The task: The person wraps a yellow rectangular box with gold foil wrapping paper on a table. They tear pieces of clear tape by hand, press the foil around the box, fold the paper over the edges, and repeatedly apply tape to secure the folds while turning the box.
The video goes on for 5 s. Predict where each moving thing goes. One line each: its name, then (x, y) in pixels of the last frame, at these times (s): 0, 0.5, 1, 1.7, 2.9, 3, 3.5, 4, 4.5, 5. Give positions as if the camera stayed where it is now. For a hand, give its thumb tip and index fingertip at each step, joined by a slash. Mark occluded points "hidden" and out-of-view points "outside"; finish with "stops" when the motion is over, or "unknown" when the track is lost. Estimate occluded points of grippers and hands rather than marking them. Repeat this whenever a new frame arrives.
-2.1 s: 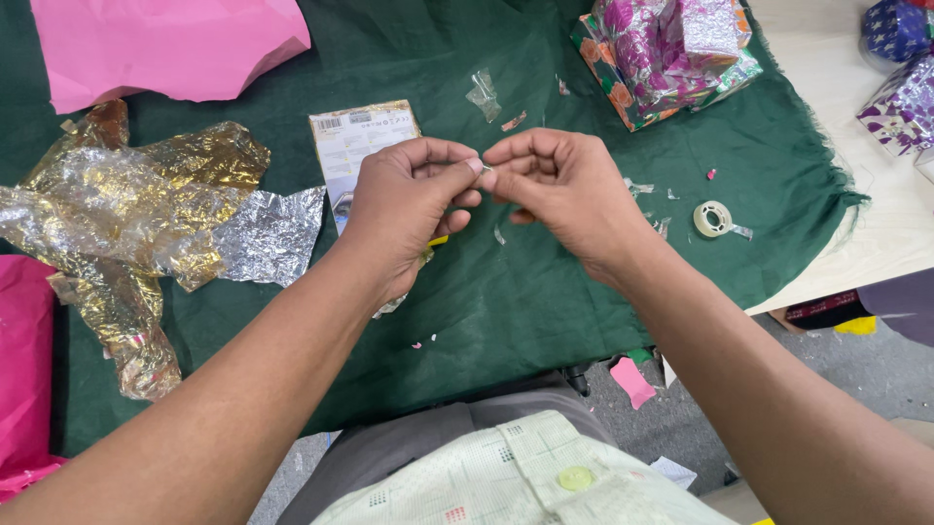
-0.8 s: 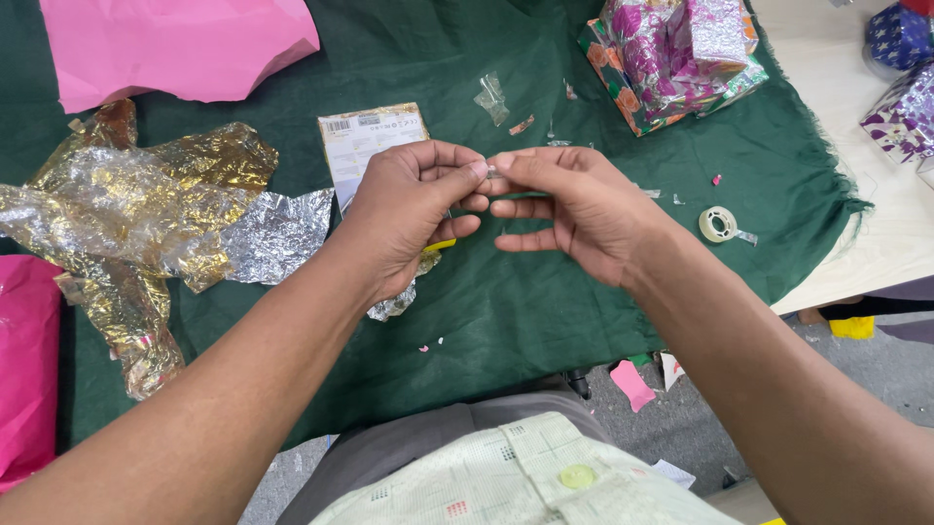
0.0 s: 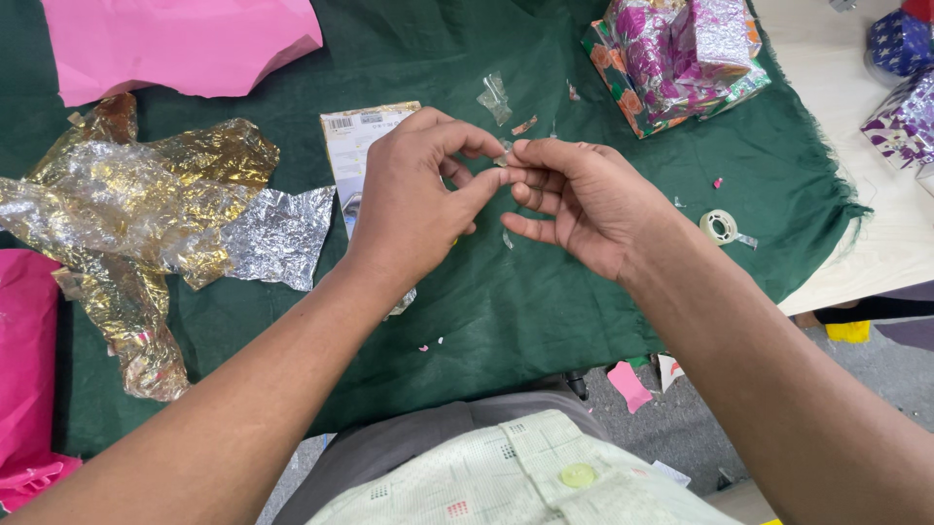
yellow box with gold foil attached: (365, 153) (365, 153) (365, 153) (365, 153) (365, 153) (365, 153) (387, 157) (423, 115) (457, 152) (430, 145)
small piece of clear tape: (506, 156) (507, 150) (499, 157) (496, 170) (500, 166) (483, 163) (480, 149) (507, 171) (505, 160) (486, 137)
left hand: (507, 174)/(500, 154) (499, 160)/(496, 159) (488, 153)/(495, 158) (490, 166)/(495, 176) (414, 156)/(418, 146) (367, 168)/(358, 141) (358, 204)/(320, 162) (462, 177)/(375, 110) (449, 212)/(383, 162) (451, 215)/(395, 177)
right hand: (524, 146)/(512, 160) (525, 145)/(510, 157) (519, 152)/(505, 165) (508, 155)/(506, 171) (536, 158)/(515, 164) (511, 169)/(497, 160) (457, 200)/(486, 152) (483, 197)/(517, 169) (489, 190)/(515, 161) (461, 194)/(495, 130)

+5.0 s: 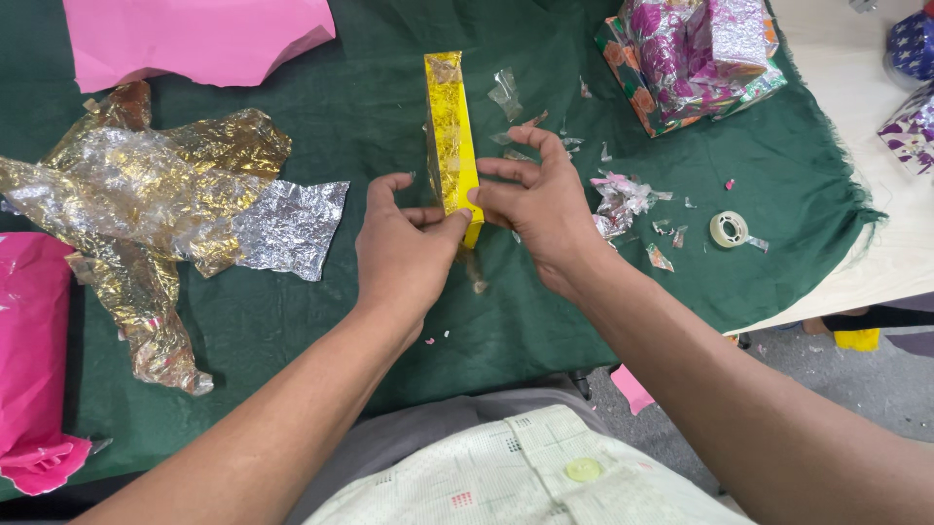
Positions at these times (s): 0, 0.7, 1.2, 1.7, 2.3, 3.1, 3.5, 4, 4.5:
small piece of clear tape: (502, 139) (492, 158) (472, 182) (461, 188) hidden hidden hidden hidden hidden
left hand: (465, 215)/(410, 175) (454, 206)/(414, 166) (458, 211)/(417, 175) (458, 203)/(418, 174) (458, 204)/(422, 176) (454, 196)/(423, 178) stops
right hand: (476, 194)/(511, 131) (509, 161)/(501, 157) (487, 182)/(487, 184) (475, 188)/(470, 188) (468, 193)/(472, 192) (468, 191)/(474, 194) (485, 186)/(479, 191) (477, 192)/(483, 191) (472, 191)/(479, 189)

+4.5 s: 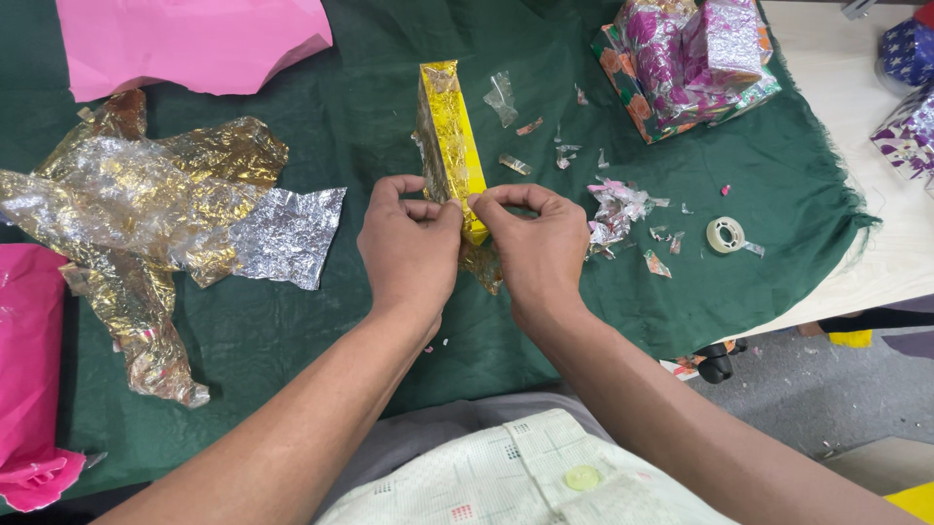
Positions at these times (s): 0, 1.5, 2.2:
right hand: (476, 199)/(482, 197) (495, 197)/(482, 216) (500, 189)/(498, 217)

